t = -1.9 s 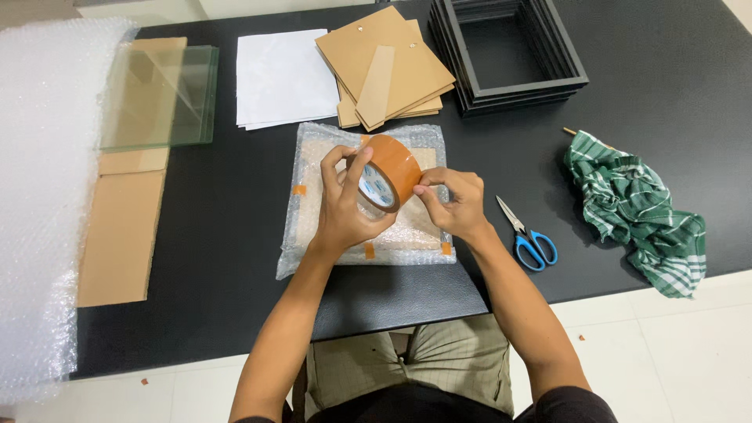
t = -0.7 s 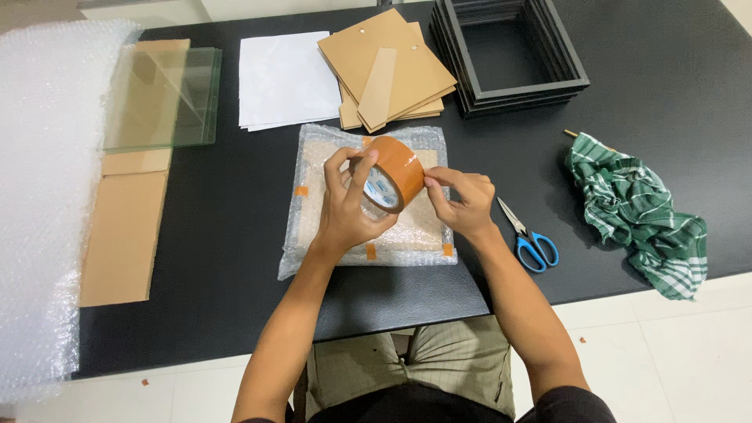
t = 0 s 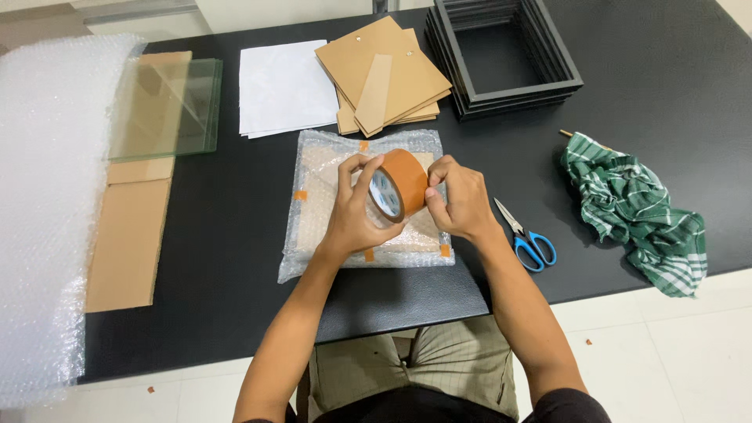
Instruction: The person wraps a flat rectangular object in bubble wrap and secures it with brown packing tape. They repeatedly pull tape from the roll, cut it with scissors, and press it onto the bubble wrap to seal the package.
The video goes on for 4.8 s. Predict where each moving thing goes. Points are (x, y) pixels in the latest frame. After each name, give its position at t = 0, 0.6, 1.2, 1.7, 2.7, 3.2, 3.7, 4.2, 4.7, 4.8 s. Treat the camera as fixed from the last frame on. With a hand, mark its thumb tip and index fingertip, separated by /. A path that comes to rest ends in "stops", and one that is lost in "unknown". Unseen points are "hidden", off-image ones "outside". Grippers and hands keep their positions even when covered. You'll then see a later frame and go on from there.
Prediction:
roll of brown packing tape: (397, 184) (396, 182) (432, 199) (522, 212) (506, 217) stops
blue-handled scissors: (525, 237) (525, 237) (525, 237) (525, 237) (525, 237) (525, 237) (525, 237) (504, 237) (557, 219) (562, 214)
left hand: (404, 219)/(381, 156) (407, 215)/(379, 155) (439, 239)/(414, 159) (518, 202)/(526, 192) (502, 192)/(499, 196) (510, 193)/(505, 174) (510, 190)/(503, 195) (515, 191)/(504, 192) (501, 202)/(504, 191) (501, 203)/(505, 191)
right hand: (429, 185)/(432, 186) (424, 181)/(423, 185) (469, 202)/(463, 202) (558, 202)/(548, 207) (517, 196)/(517, 197) (522, 191)/(520, 194) (522, 190)/(517, 194) (539, 234)/(544, 232) (581, 249)/(594, 241) (597, 241)/(604, 224)

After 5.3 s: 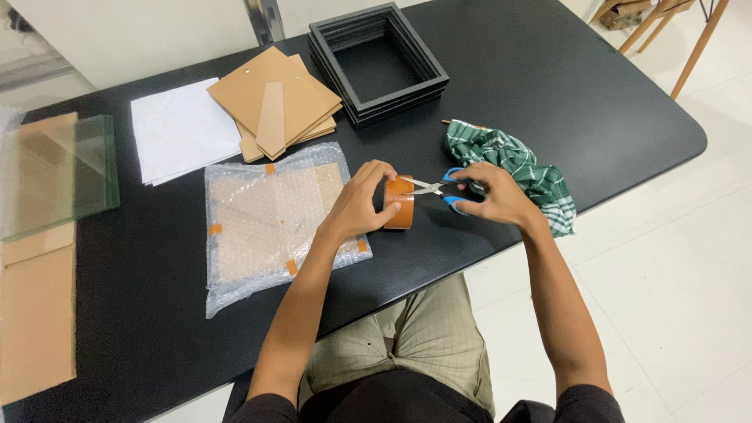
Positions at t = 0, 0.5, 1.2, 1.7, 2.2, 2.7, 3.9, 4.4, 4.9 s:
left hand: (396, 207)/(392, 184) (398, 206)/(392, 184) (399, 206)/(393, 183) (394, 184)/(394, 182) (393, 176)/(394, 183) (395, 177)/(395, 186) (410, 180)/(409, 183) (412, 178)/(413, 185) (412, 179)/(413, 187)

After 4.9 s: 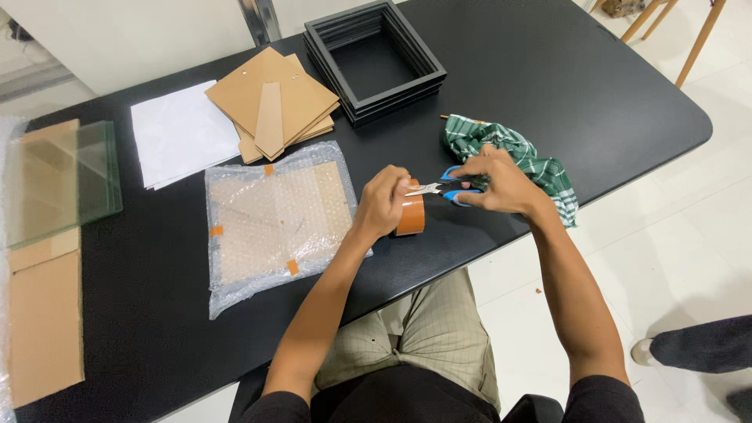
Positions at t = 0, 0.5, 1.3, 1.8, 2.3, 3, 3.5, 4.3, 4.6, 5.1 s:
roll of brown packing tape: (409, 208) (411, 209) (408, 214) (408, 212) (407, 210) (387, 187) (388, 184) (380, 193) stops
blue-handled scissors: (439, 188) (439, 187) (447, 180) (437, 190) (430, 191) (430, 191) (430, 191) (430, 191) (430, 191) (420, 193)
small strip of brown tape: hidden (397, 175) (389, 168) (399, 170) (415, 147) (403, 188) (416, 187) (410, 187) (409, 188) (415, 191)
left hand: (409, 179)/(410, 187) (414, 201)/(399, 176) (415, 204)/(393, 168) (416, 202)/(399, 165) (412, 201)/(391, 151) (380, 206)/(380, 189) (383, 204)/(382, 198) (406, 213)/(396, 207) (406, 215)/(396, 206) (402, 218)/(393, 198)
right hand: (455, 198)/(446, 178) (457, 196)/(448, 175) (459, 185)/(461, 175) (447, 192)/(449, 182) (420, 150)/(418, 151) (399, 207)/(400, 166) (427, 185)/(428, 184) (404, 185)/(415, 182) (403, 185)/(417, 182) (456, 191)/(459, 183)

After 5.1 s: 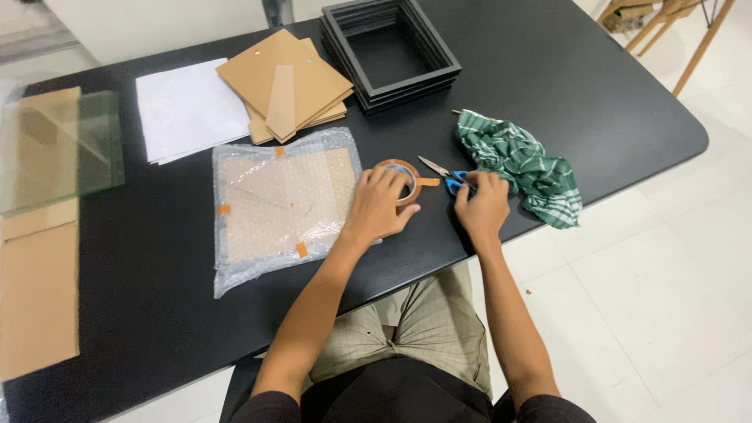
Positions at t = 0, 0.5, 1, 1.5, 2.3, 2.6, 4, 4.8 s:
blue-handled scissors: (449, 177) (474, 191) (455, 211) (446, 205) (444, 208) (443, 211) (454, 209) (454, 209)
bubble-wrapped flat package: (291, 206) (291, 206) (291, 206) (291, 206) (291, 206) (291, 206) (291, 206) (309, 197)
small strip of brown tape: (430, 182) (430, 182) (430, 182) (425, 182) (428, 181) (429, 181) hidden (444, 170)
left hand: (415, 208)/(408, 186) (429, 159)/(429, 171) (429, 159)/(427, 175) (435, 176)/(435, 179) (435, 175)/(437, 178) (435, 176)/(436, 178) (354, 171)/(368, 170) (254, 225)/(243, 221)
right hand: (469, 184)/(474, 176) (465, 211)/(470, 212) (451, 217)/(447, 236) (436, 214)/(440, 232) (438, 219)/(442, 233) (439, 222)/(442, 234) (367, 167)/(368, 164) (348, 188)/(359, 183)

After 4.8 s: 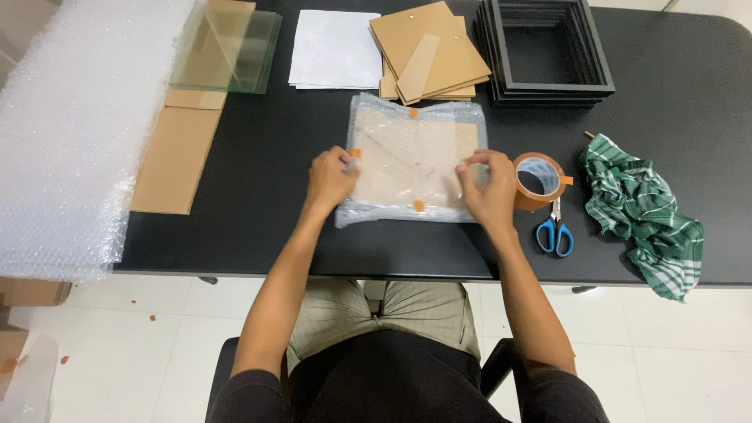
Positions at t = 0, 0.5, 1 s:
left hand: (354, 168)/(346, 162) (378, 245)/(365, 213) (368, 217)/(361, 214)
right hand: (458, 164)/(470, 164) (380, 223)/(378, 209) (382, 216)/(379, 198)

